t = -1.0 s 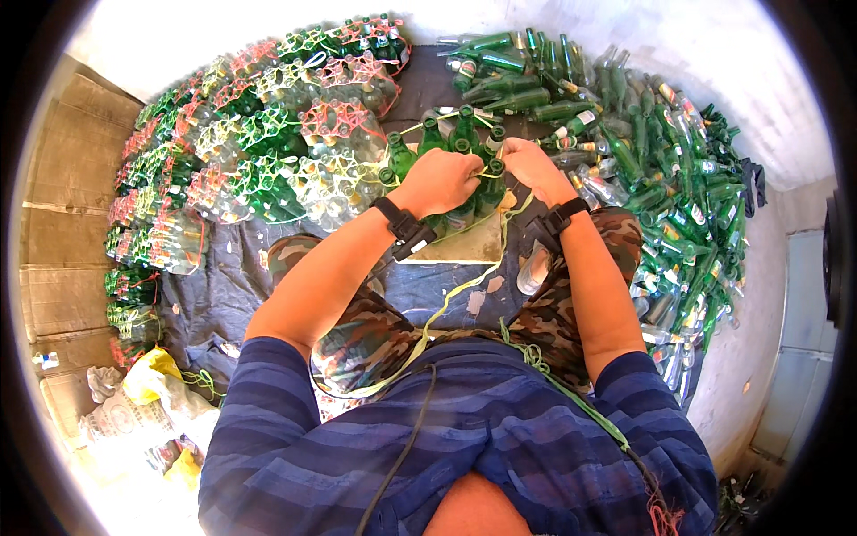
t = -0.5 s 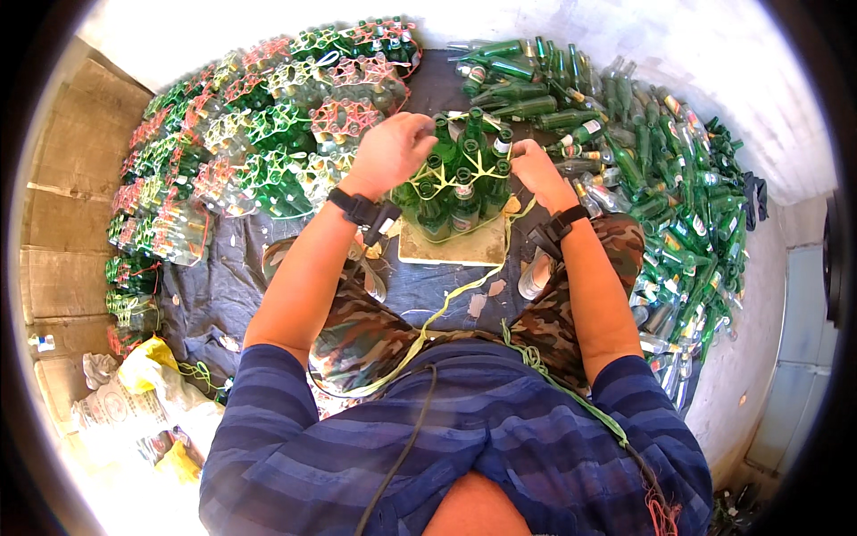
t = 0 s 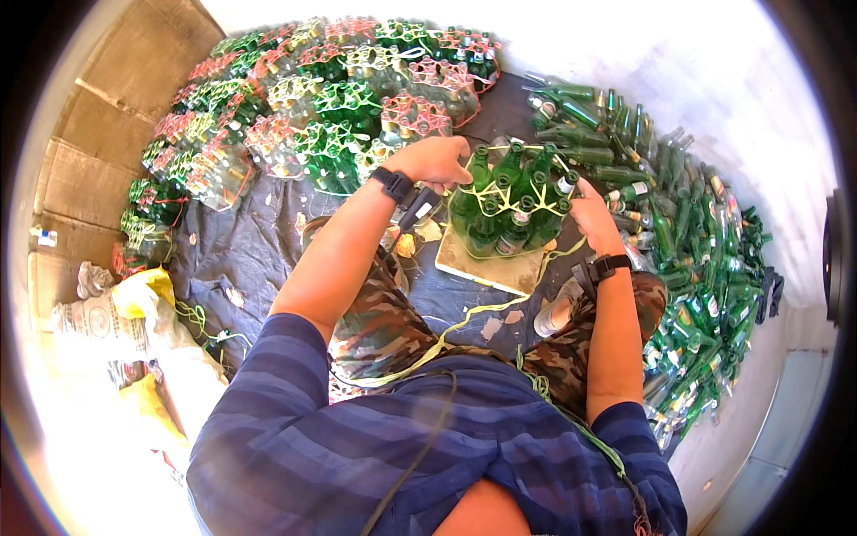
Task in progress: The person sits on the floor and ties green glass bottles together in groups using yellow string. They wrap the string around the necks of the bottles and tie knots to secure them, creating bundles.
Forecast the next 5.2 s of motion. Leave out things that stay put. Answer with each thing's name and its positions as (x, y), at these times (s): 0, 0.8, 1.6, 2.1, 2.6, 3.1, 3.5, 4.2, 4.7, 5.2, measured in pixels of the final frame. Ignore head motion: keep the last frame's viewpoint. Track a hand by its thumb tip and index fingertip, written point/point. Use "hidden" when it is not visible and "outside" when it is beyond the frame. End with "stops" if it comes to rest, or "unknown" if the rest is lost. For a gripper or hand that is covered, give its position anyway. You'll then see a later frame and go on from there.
yellow string: (526, 296) (526, 298) (519, 301) (526, 299) (525, 308) (513, 312) (516, 315) (515, 315) (528, 308) (520, 314)
left hand: (469, 179)/(468, 157) (469, 198)/(456, 189) (476, 139)/(489, 128) (532, 211)/(531, 206) (537, 232)/(531, 229) (535, 229)/(530, 227) (529, 225)/(529, 225) (536, 231)/(532, 228) (540, 228)/(532, 218) (534, 212)/(523, 202)
right hand: (571, 204)/(567, 177) (569, 202)/(564, 172) (544, 239)/(558, 214) (540, 234)/(558, 214) (538, 232)/(556, 212) (538, 230)/(555, 212) (540, 231)/(555, 213) (540, 230)/(554, 216) (543, 227)/(556, 219) (546, 223)/(557, 213)

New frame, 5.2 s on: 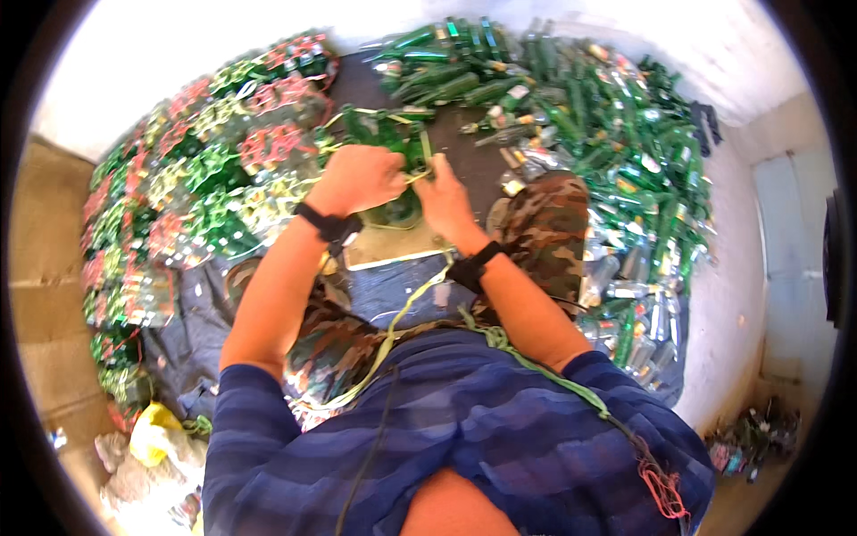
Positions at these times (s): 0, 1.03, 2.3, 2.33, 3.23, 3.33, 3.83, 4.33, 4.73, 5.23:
yellow string: (439, 276) (441, 262) (431, 262) (431, 262) (434, 262) (435, 261) (435, 262) (449, 261) (401, 252) (418, 249)
left hand: (395, 177)/(381, 174) (362, 158)/(357, 152) (384, 143)/(386, 140) (384, 143)/(385, 140) (371, 154)/(384, 149) (378, 160)/(392, 150) (407, 192)/(407, 168) stops
right hand: (417, 179)/(426, 163) (412, 184)/(425, 159) (417, 184)/(424, 165) (418, 184)/(424, 164) (427, 190)/(426, 162) (428, 190)/(427, 162) (426, 189)/(427, 164) (429, 195)/(440, 202) (405, 173)/(404, 182) (406, 165)/(416, 187)

